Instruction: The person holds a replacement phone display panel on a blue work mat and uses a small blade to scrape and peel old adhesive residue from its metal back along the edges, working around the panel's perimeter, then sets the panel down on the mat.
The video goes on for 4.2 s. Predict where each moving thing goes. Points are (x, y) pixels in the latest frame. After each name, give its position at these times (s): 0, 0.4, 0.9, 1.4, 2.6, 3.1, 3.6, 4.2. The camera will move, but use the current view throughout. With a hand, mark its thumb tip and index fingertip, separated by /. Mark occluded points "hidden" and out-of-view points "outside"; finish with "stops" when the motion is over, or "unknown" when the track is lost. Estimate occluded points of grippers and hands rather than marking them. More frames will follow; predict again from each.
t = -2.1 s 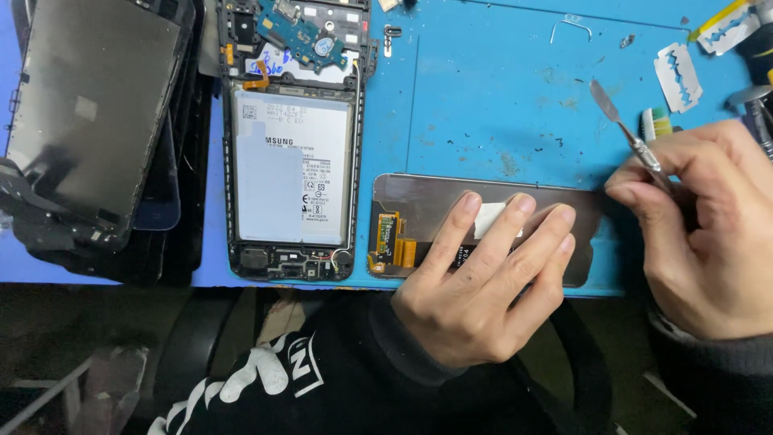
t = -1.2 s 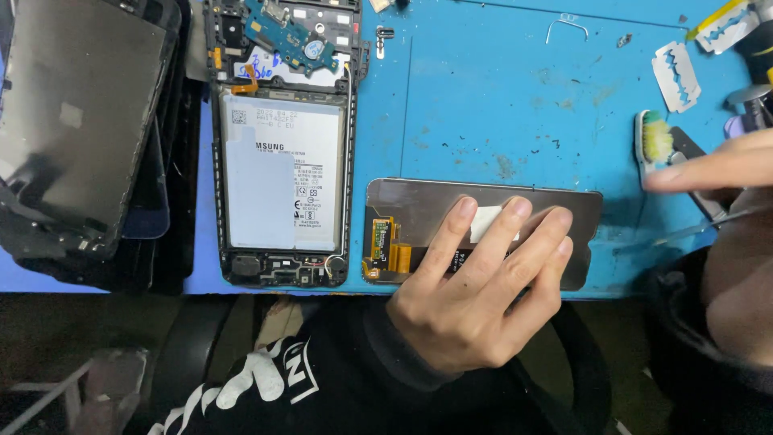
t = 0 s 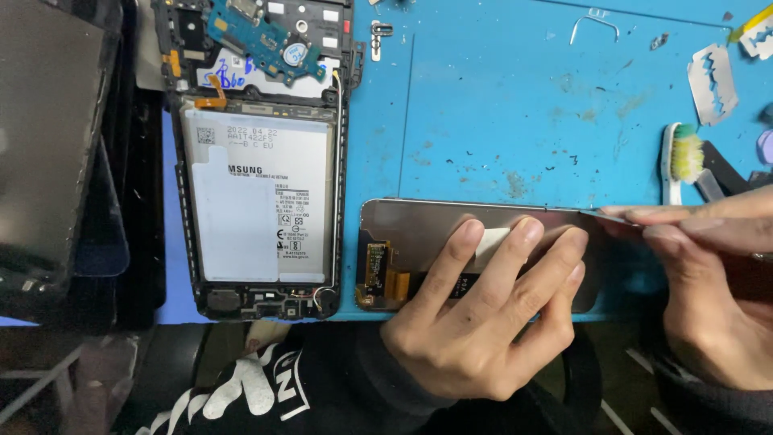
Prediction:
small blade tool with silver handle: (693, 239) (693, 242) (702, 231) (704, 233) (695, 233) (683, 232) (674, 225) (680, 230)
left hand: (553, 283)/(536, 282) (554, 285)/(538, 285) (555, 284)/(538, 281) (556, 285)/(538, 283) (555, 295)/(544, 282) (548, 306)/(547, 279) (556, 306)/(544, 284) (546, 304)/(545, 282)
right hand: (680, 220)/(674, 225) (657, 224)/(638, 219) (666, 218)/(634, 206) (660, 218)/(629, 210) (635, 206)/(641, 219) (625, 204)/(645, 214) stops

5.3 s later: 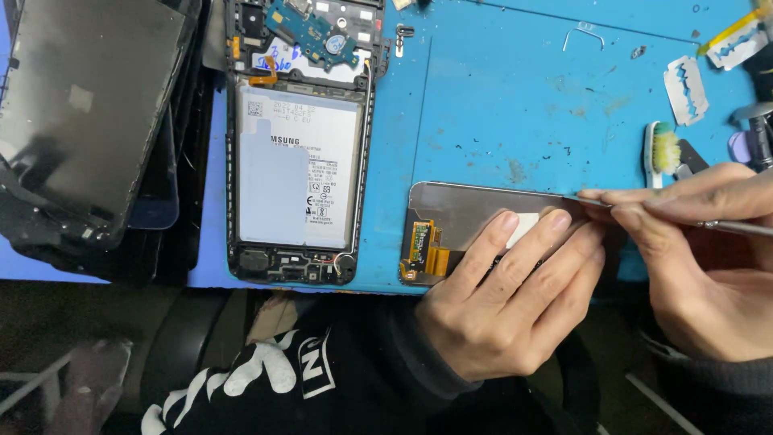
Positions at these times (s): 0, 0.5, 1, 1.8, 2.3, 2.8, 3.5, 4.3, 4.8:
small blade tool with silver handle: (688, 222) (675, 219) (682, 225) (666, 216) (688, 223) (670, 213) (715, 220) (711, 223) (708, 222)
left hand: (574, 285)/(585, 244) (571, 293)/(584, 244) (571, 295)/(586, 245) (566, 299)/(584, 250) (573, 293)/(584, 250) (569, 293)/(583, 248) (574, 290)/(589, 250) stops
right hand: (638, 198)/(645, 206) (624, 201)/(630, 210) (633, 200)/(621, 205) (621, 193)/(617, 201) (625, 195)/(614, 211) (625, 187)/(615, 201) (651, 206)/(629, 199) (673, 200)/(648, 207) (662, 205)/(637, 214)

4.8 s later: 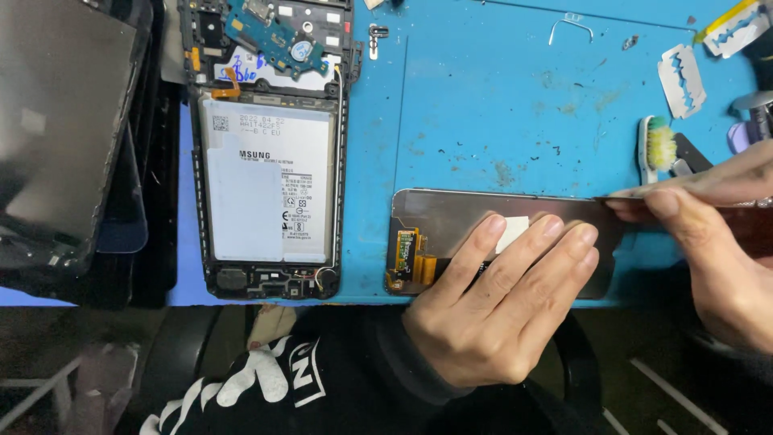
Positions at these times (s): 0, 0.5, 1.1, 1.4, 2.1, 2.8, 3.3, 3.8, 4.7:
small blade tool with silver handle: (710, 205) (697, 203) (713, 204) (712, 199) (712, 206) (711, 205) (681, 195) (680, 191) (654, 186)
right hand: (661, 190)/(636, 199) (642, 183)/(625, 189) (653, 186)/(634, 194) (657, 184)/(637, 193) (648, 181)/(630, 195) (641, 183)/(628, 192) (618, 171)/(615, 188) (613, 170)/(614, 189) (585, 168)/(607, 182)

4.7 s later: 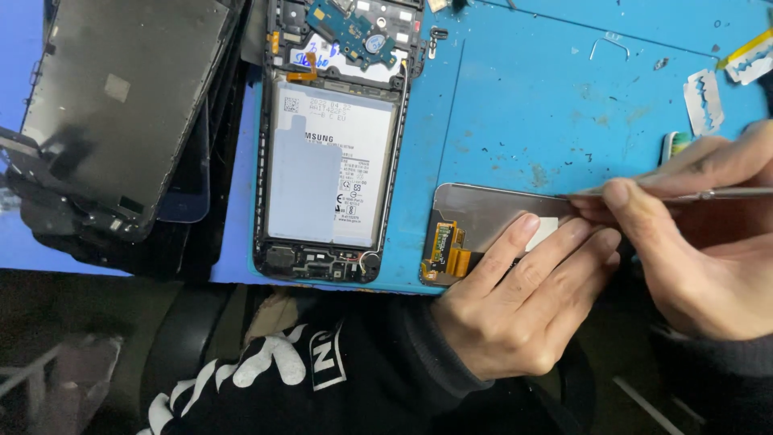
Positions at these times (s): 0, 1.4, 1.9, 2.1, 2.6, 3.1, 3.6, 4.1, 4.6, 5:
phone display panel with orange flex cable: (537, 248) (539, 247) (538, 246) (544, 247) (555, 246) (559, 249) (560, 250) stops
small blade tool with silver handle: (678, 198) (721, 215) (674, 199) (663, 197) (678, 196) (703, 203) (698, 205) (686, 201) (658, 196) (669, 199)
left hand: (588, 288)/(600, 245) (559, 306)/(578, 268) (541, 289)/(554, 264) (546, 290)/(562, 260) (553, 294)/(571, 260) (557, 290)/(570, 265) (565, 290)/(578, 261) (562, 295)/(576, 263) (566, 297)/(578, 262) (567, 299)/(576, 264)
right hand: (612, 179)/(633, 193) (659, 191)/(652, 209) (609, 182)/(644, 184) (603, 182)/(640, 187) (619, 177)/(653, 180) (617, 182)/(643, 190) (618, 182)/(620, 194) (621, 182)/(643, 191) (602, 188)/(649, 188) (600, 186)/(650, 188)

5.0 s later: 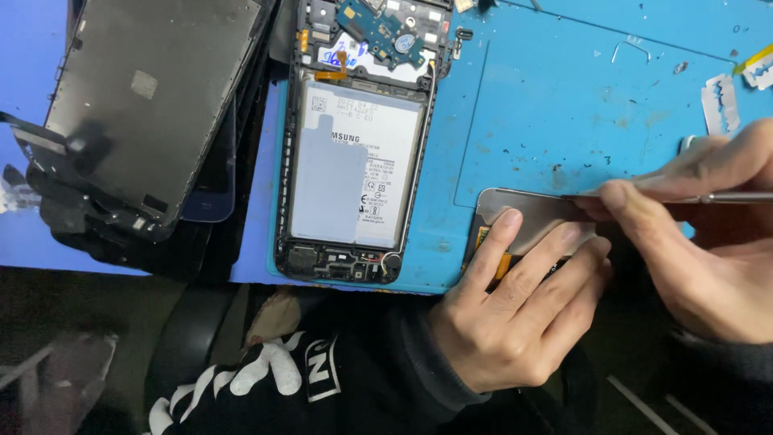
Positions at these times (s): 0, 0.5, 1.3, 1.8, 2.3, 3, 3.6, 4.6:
small blade tool with silver handle: (682, 201) (651, 196) (690, 207) (712, 212) (645, 197) (686, 202) (663, 199) (654, 198)
left hand: (581, 297)/(589, 263) (579, 302)/(581, 272) (571, 303)/(592, 264) (570, 305)/(579, 264) (567, 303)/(556, 278) (570, 296)/(562, 272) (568, 304)/(560, 277) (563, 303)/(558, 282)
right hand: (614, 188)/(664, 190) (599, 184)/(647, 190) (619, 189)/(618, 193) (639, 198)/(627, 200) (590, 188)/(637, 188) (610, 186)/(656, 195) (587, 181)/(643, 188) (584, 181)/(640, 194)

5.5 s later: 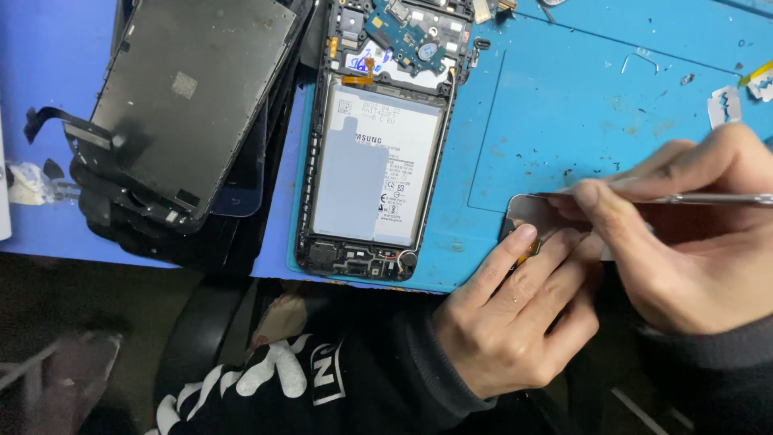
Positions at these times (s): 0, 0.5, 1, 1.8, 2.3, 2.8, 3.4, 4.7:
small blade tool with silver handle: (658, 199) (667, 202) (664, 202) (665, 199) (664, 209) (668, 209) (711, 220) outside
left hand: (575, 307)/(571, 287) (576, 307)/(572, 283) (576, 305)/(573, 281) (571, 308)/(569, 286) (578, 307)/(573, 283) (576, 305)/(572, 282) (579, 303)/(582, 283) (587, 298)/(604, 273)
right hand: (596, 183)/(653, 188) (597, 185)/(645, 196) (592, 184)/(644, 196) (595, 182)/(646, 191) (598, 185)/(654, 198) (599, 189)/(650, 204) (644, 197)/(671, 219) (716, 213)/(747, 221)

